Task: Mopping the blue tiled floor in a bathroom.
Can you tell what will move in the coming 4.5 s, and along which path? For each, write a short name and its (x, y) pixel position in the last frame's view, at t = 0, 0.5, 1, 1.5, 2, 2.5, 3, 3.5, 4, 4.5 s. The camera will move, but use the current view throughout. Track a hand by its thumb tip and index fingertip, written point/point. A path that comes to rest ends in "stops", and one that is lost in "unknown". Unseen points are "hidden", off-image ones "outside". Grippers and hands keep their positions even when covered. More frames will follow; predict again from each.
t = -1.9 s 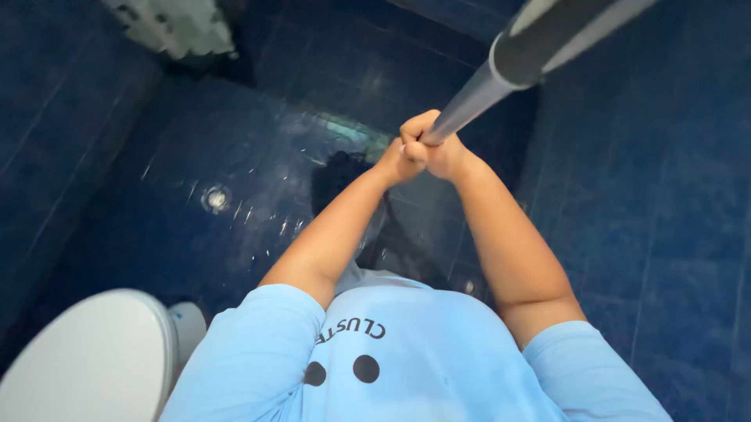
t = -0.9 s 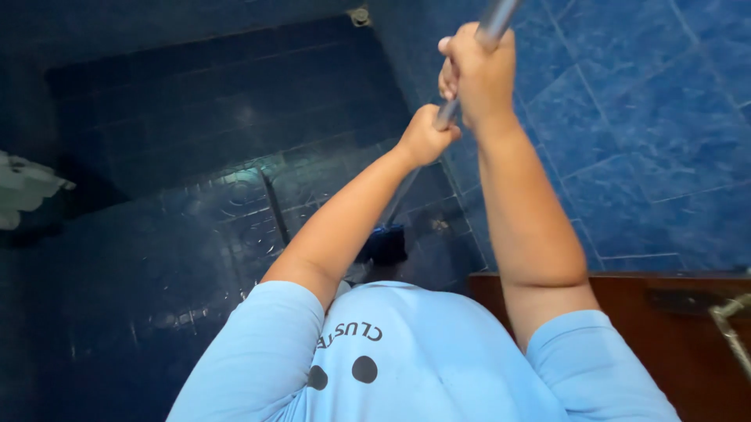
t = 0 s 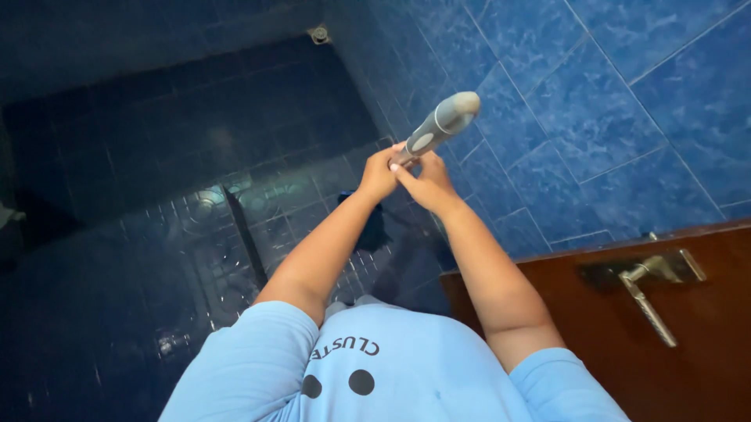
mop with grey handle and dark blue head: (405, 155) (410, 200) (378, 211) (341, 225) (353, 228) (368, 237) (384, 266) (357, 278) (366, 229) (350, 239)
left hand: (410, 163)/(410, 156) (415, 203)/(414, 190) (389, 214)/(389, 202) (370, 211)/(373, 199) (367, 229)/(369, 220) (379, 241)/(385, 222) (394, 251)/(388, 246) (371, 252)/(363, 249) (383, 233)/(380, 225) (377, 237)/(361, 238)
right hand: (395, 168)/(398, 147) (385, 204)/(387, 200) (360, 228)/(363, 216) (311, 268)/(307, 235) (318, 240)/(328, 241) (336, 241)/(347, 242) (354, 269)/(365, 273) (330, 267)/(342, 271) (353, 308)/(352, 268) (331, 322)/(333, 297)

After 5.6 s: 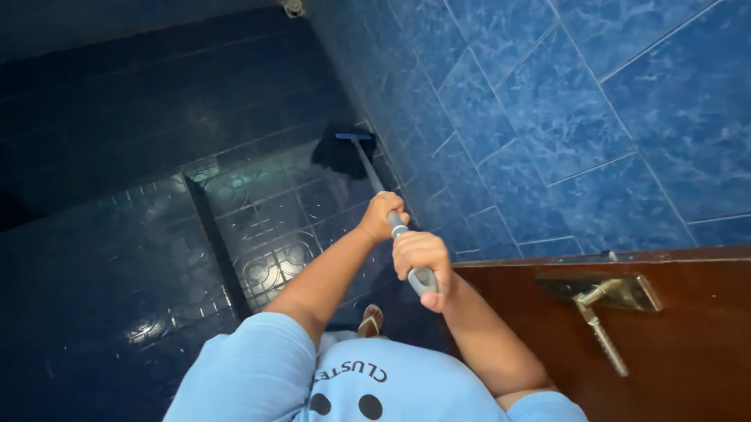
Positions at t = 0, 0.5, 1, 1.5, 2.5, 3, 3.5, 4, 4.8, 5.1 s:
mop with grey handle and dark blue head: (377, 185) (400, 199) (383, 192) (393, 195) (357, 213) (373, 222) (404, 218) (350, 245) (318, 349) (340, 316)
left hand: (408, 217)/(394, 215) (442, 214)/(425, 216) (403, 217)/(393, 215) (420, 220)/(407, 219) (391, 223)/(382, 227) (415, 235)/(402, 238) (434, 244)/(421, 241) (381, 251)/(370, 254) (377, 300)/(364, 308) (392, 283)/(380, 288)
right hand: (424, 299)/(409, 276) (530, 306)/(478, 282) (427, 309)/(415, 283) (466, 312)/(440, 285) (449, 328)/(423, 302) (501, 347)/(456, 315) (487, 361)/(466, 329) (391, 385)/(387, 369) outside outside/(479, 416)

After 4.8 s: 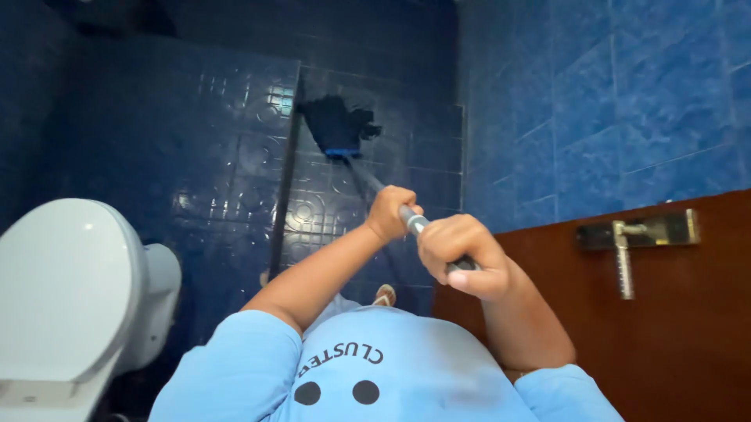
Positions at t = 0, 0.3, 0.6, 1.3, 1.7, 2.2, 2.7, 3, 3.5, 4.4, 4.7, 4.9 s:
mop with grey handle and dark blue head: (374, 185) (397, 183) (386, 175) (391, 171) (462, 194) (348, 145) (335, 157) (321, 151) (336, 171) (418, 202) (428, 227) (434, 225)
left hand: (421, 208)/(407, 210) (435, 211)/(423, 210) (409, 205)/(400, 203) (420, 191)/(408, 192) (465, 183)/(456, 184) (368, 157)/(357, 162) (368, 194)/(356, 194) (345, 188)/(334, 186) (366, 210)/(353, 212) (416, 247)/(408, 237) (434, 274)/(423, 267) (432, 278)/(425, 270)
right hand: (456, 282)/(457, 279) (497, 290)/(488, 277) (438, 278)/(439, 269) (459, 262)/(455, 256) (657, 159)/(572, 190) (380, 223)/(378, 216) (331, 218)/(345, 219) (310, 209)/(319, 211) (315, 242)/(324, 242) (381, 257)/(389, 264) (400, 285)/(407, 294) (404, 287)/(412, 296)

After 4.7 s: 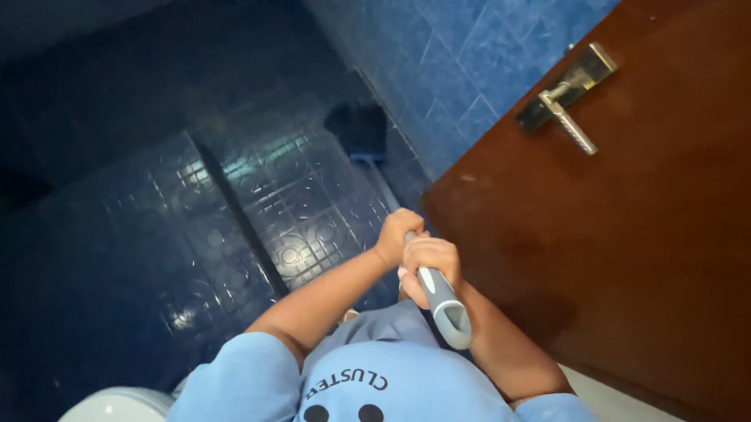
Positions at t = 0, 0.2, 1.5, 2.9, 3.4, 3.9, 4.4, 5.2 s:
mop with grey handle and dark blue head: (391, 199) (395, 193) (438, 235) (428, 250) (427, 277) (358, 197) (360, 198) (335, 195)
left hand: (426, 231)/(413, 232) (426, 235)/(416, 233) (457, 264)/(444, 261) (447, 269)/(440, 264) (460, 284)/(448, 286) (381, 222)/(376, 224) (415, 218)/(403, 218) (363, 203)/(358, 209)
right hand: (401, 269)/(412, 273) (406, 267)/(417, 270) (449, 320)/(464, 320) (462, 331)/(470, 331) (492, 385)/(509, 392) (379, 277)/(392, 272) (418, 276)/(436, 259) (403, 265)/(401, 260)

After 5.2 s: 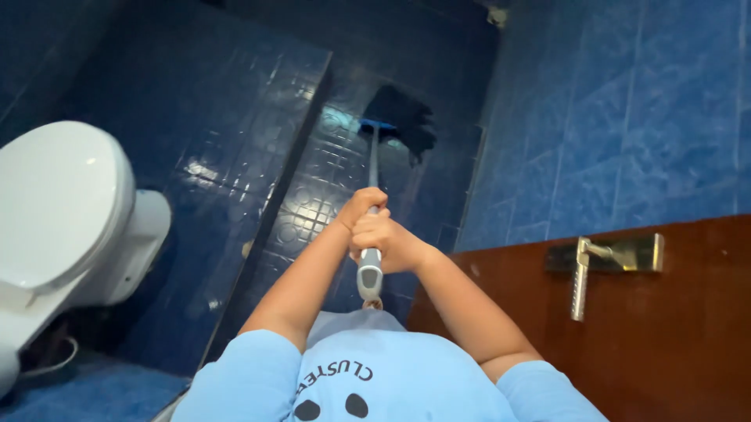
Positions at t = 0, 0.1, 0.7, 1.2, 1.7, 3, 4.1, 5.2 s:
mop with grey handle and dark blue head: (373, 177) (371, 183) (353, 163) (324, 155) (308, 145) (257, 304) (304, 311) (394, 312)
left hand: (386, 209)/(379, 210) (391, 217)/(381, 214) (382, 202)/(373, 199) (366, 203)/(351, 201) (349, 193)/(339, 190) (318, 326)/(306, 324) (340, 355)/(329, 346) (393, 347)/(385, 338)
right hand: (360, 264)/(363, 258) (367, 272)/(375, 265) (357, 240)/(366, 236) (333, 257)/(338, 246) (290, 223)/(301, 221) outside outside (328, 402)/(339, 416)

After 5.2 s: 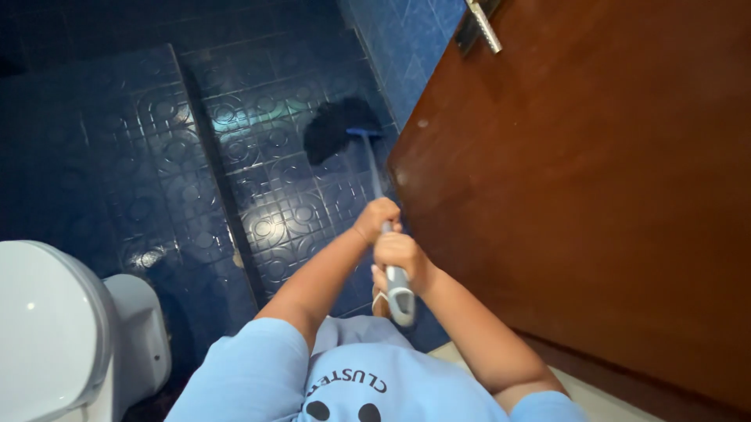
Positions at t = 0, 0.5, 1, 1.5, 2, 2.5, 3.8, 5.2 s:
mop with grey handle and dark blue head: (378, 188) (362, 180) (292, 245) (269, 264) (285, 258) (298, 279) (368, 356) (440, 355)
left hand: (399, 224)/(389, 222) (387, 215)/(378, 214) (342, 251)/(334, 253) (325, 248)/(317, 255) (346, 246)/(336, 253) (351, 260)/(340, 267) (397, 333)/(386, 339) (454, 344)/(444, 346)
right hand: (376, 271)/(390, 270) (361, 262)/(375, 260) (337, 332)/(350, 321) (332, 343)/(342, 331) (358, 327)/(369, 314) (370, 354)/(382, 346) outside outside

